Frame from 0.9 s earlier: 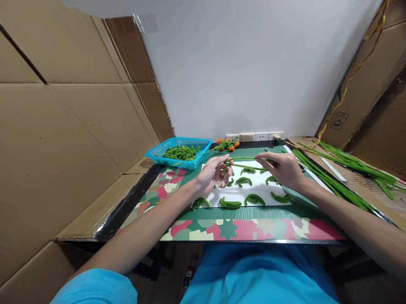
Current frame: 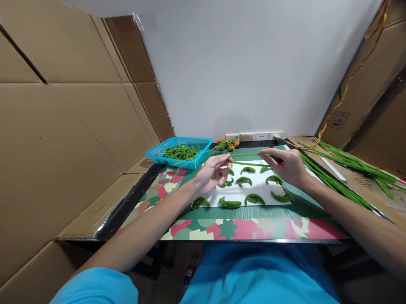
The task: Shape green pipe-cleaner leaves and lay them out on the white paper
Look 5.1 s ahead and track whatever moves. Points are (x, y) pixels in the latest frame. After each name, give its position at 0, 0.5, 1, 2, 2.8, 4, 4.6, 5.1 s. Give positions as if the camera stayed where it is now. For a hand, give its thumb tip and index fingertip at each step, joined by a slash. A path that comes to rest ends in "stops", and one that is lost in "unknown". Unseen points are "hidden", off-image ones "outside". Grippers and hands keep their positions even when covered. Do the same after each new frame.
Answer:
green pipe cleaner: (245, 158) (245, 158) (246, 162) (244, 160) (247, 161) (246, 170) (247, 166) (247, 166)
left hand: (231, 154)/(231, 162) (234, 157)/(236, 161) (238, 160)/(243, 165) (233, 157)/(234, 165) (236, 159)/(236, 165) (243, 168)/(242, 167) stops
right hand: (262, 155)/(258, 157) (262, 156)/(258, 157) (259, 161)/(255, 162) (258, 163)/(254, 162) (262, 163)/(258, 174) (250, 180)/(252, 182) (252, 167)/(261, 180) (252, 167)/(251, 172)

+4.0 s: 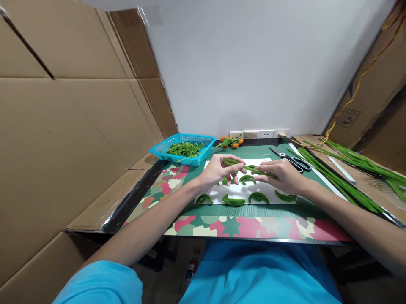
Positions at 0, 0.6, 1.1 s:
right hand: (254, 177)/(256, 180) (257, 165)/(265, 178) (257, 165)/(255, 169)

